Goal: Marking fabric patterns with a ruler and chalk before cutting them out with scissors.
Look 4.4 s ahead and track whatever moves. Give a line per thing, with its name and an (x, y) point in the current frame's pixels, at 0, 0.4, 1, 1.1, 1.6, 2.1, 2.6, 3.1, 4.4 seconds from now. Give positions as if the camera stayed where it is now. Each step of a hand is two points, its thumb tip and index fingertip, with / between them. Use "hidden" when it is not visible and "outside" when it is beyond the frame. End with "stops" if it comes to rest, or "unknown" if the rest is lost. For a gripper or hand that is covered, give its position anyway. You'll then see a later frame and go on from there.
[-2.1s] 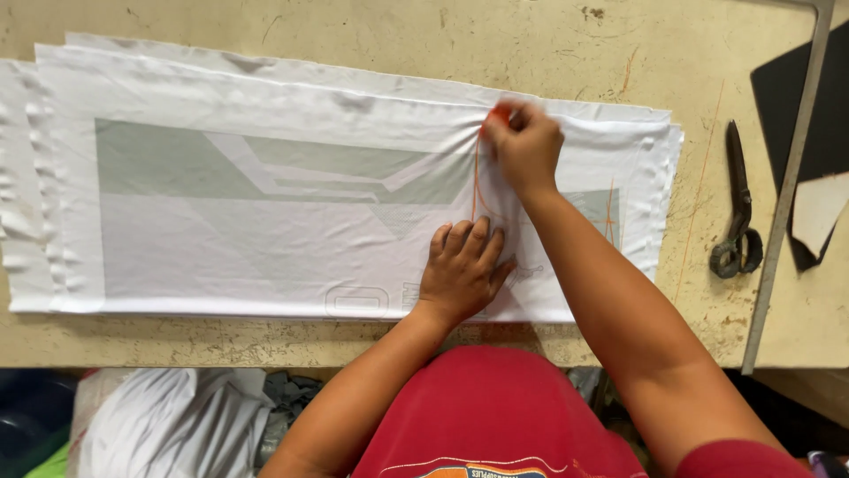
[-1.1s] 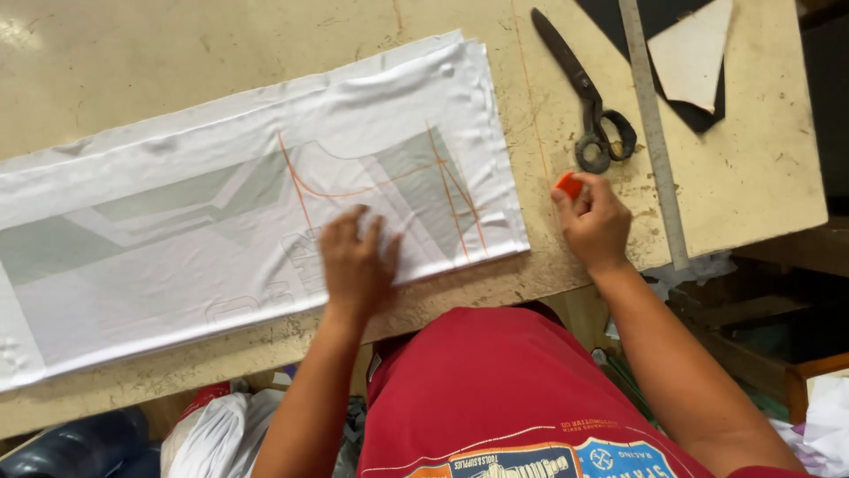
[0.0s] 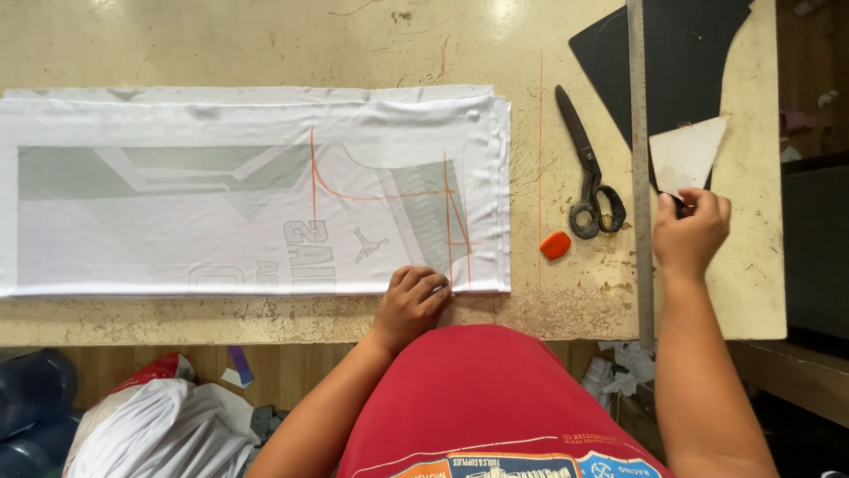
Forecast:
orange tailor's chalk: (556, 246) (556, 246) (556, 246) (556, 246) (551, 246) (552, 262) (586, 267) (563, 235) (468, 245)
left hand: (451, 288)/(447, 291) (446, 298)/(446, 300) (452, 296)/(450, 297) (452, 297)/(450, 296) (448, 293)/(448, 295) (454, 292)/(454, 289) (457, 296)/(453, 291) (429, 299)/(433, 290) (442, 307)/(447, 290)
right hand: (665, 194)/(677, 193) (654, 164)/(692, 154) (592, 183)/(612, 164) (569, 201)/(588, 172) (541, 253)/(546, 226) (546, 275)/(547, 260) (568, 260)/(586, 258) (548, 248)/(561, 221) (464, 250)/(473, 237)

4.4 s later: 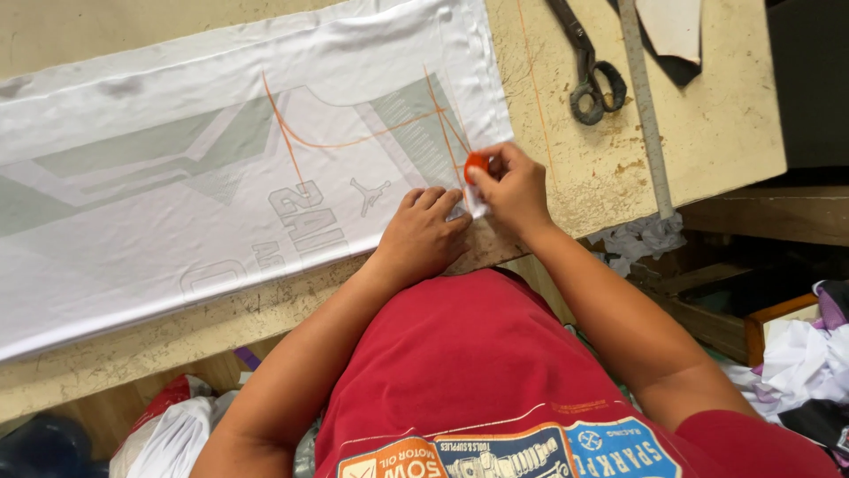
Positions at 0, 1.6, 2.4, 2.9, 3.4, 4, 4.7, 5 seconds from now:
orange tailor's chalk: (476, 166) (479, 231) hidden hidden hidden (467, 312) (446, 347) (433, 319)
metal L-square ruler: (631, 33) (631, 33) (662, 11) (517, 112) (72, 264) (422, 72) (459, 84) (461, 96)
left hand: (466, 238)/(466, 219) (444, 239)/(439, 227) (433, 208)/(430, 196) outside (327, 145)/(320, 138) (430, 201)/(419, 206) (476, 193)/(456, 192) (473, 195)/(456, 193)
right hand: (474, 171)/(480, 156) (479, 234)/(480, 215) (662, 123)/(637, 155) unknown

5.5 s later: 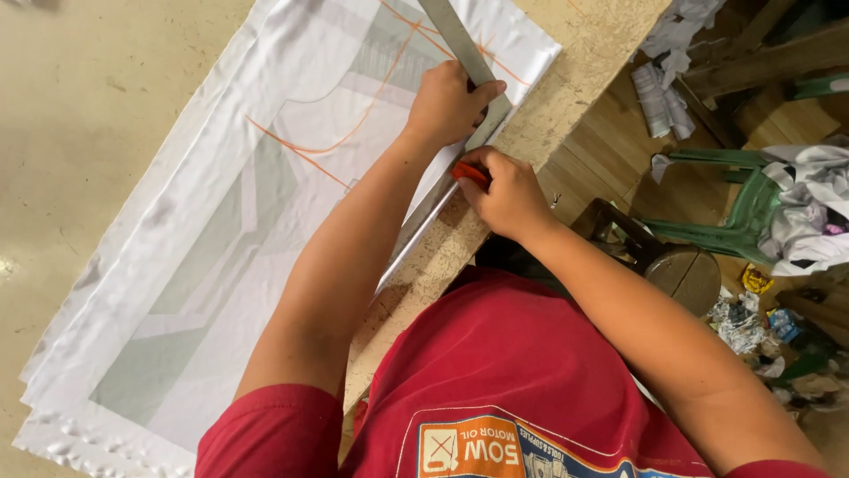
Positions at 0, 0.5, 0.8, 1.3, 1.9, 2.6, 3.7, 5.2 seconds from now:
orange tailor's chalk: (468, 174) (484, 188) (649, 187) (523, 372) (468, 349) (482, 355) (461, 151) (545, 335)
metal L-square ruler: (440, 16) (442, 17) (541, 19) (518, 287) (469, 299) (469, 293) (462, 287) (537, 196)
left hand: (501, 85)/(474, 107) (501, 85)/(473, 103) (517, 137)/(486, 136) (485, 147)/(442, 173) (433, 154)/(431, 119) (455, 210)/(430, 124) (454, 209)/(411, 122) (417, 196)/(406, 166)
right hand: (463, 179)/(466, 166) (491, 196)/(491, 201) (642, 180)/(660, 185) (525, 376)/(522, 367) (460, 351)/(465, 353) (476, 359)/(478, 353) (466, 158)/(467, 144) (551, 343)/(548, 338)

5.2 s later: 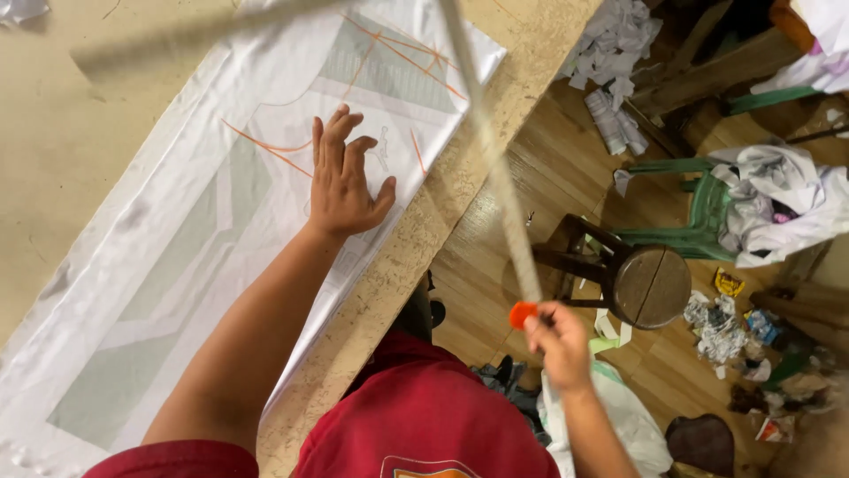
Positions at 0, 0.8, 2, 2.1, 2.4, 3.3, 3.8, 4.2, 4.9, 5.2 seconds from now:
orange tailor's chalk: (523, 315) outside (459, 102) (443, 118) (436, 119) (419, 130) (412, 117) (418, 88) (532, 1) outside
metal L-square ruler: (497, 173) outside outside stops
left hand: (387, 178)/(374, 149) (335, 148)/(325, 145) (433, 182)/(421, 163) (435, 188)/(422, 167) (432, 204)/(422, 170) (432, 210)/(419, 174) (430, 210)/(419, 169) (434, 199)/(418, 151) (433, 201)/(417, 151) (405, 207)/(388, 194)
right hand: (528, 321)/(526, 317) outside (462, 111)/(451, 84) (447, 126)/(439, 100) (437, 129)/(429, 104) (423, 135)/(414, 115) (412, 123)/(411, 105) (413, 90)/(425, 74) outside outside

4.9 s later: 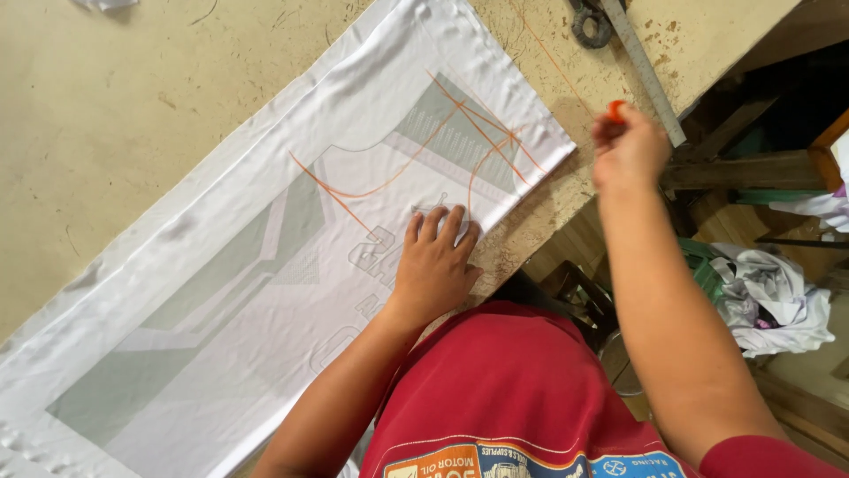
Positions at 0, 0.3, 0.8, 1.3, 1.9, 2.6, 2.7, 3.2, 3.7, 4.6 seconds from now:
orange tailor's chalk: (617, 112) (703, 109) (676, 170) (649, 233) (580, 450) (700, 460) (622, 432) (694, 426) hidden hidden
metal L-square ruler: (616, 13) (616, 13) outside (611, 118) (536, 342) (455, 97) (436, 89) (555, 182) (801, 385) outside
left hand: (477, 275)/(475, 226) (455, 283)/(443, 268) (449, 305)/(440, 286) (442, 195)/(469, 160) (434, 128)/(442, 116) (407, 112)/(381, 131) (413, 130)/(408, 135) (414, 197)/(400, 188) (410, 210)/(406, 209) (507, 210)/(507, 219)
right hand: (625, 110)/(625, 109) (723, 101)/(724, 104) (640, 98)/(657, 75) (620, 245)/(623, 207) (551, 451)/(555, 415) (728, 438)/(701, 444) (628, 406)/(619, 416) (661, 385)/(678, 394) (765, 258)/(755, 255) outside

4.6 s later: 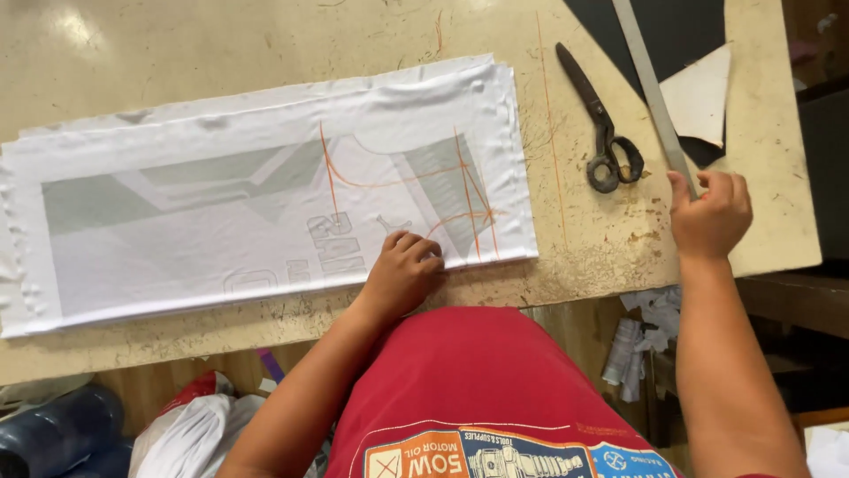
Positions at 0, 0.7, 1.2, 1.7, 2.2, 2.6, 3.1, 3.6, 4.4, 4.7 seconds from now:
metal L-square ruler: (639, 56) (635, 119) stops
large black tailor's scissors: (602, 125) (600, 125) (577, 189) (508, 339) (501, 322) (498, 316) (496, 309) stops
left hand: (441, 265)/(436, 270) (435, 272)/(434, 268) (447, 262)/(446, 261) (448, 259)/(446, 259) (450, 259)/(448, 258) (450, 265)/(453, 259) (448, 265)/(458, 257) (451, 259)/(451, 255) stops
right hand: (670, 168)/(699, 179) (605, 173)/(614, 156) (581, 231)/(573, 225) (499, 396)/(513, 390) (493, 376)/(505, 377) (493, 372)/(505, 371) (484, 359)/(498, 353) (481, 355)/(495, 350) stops

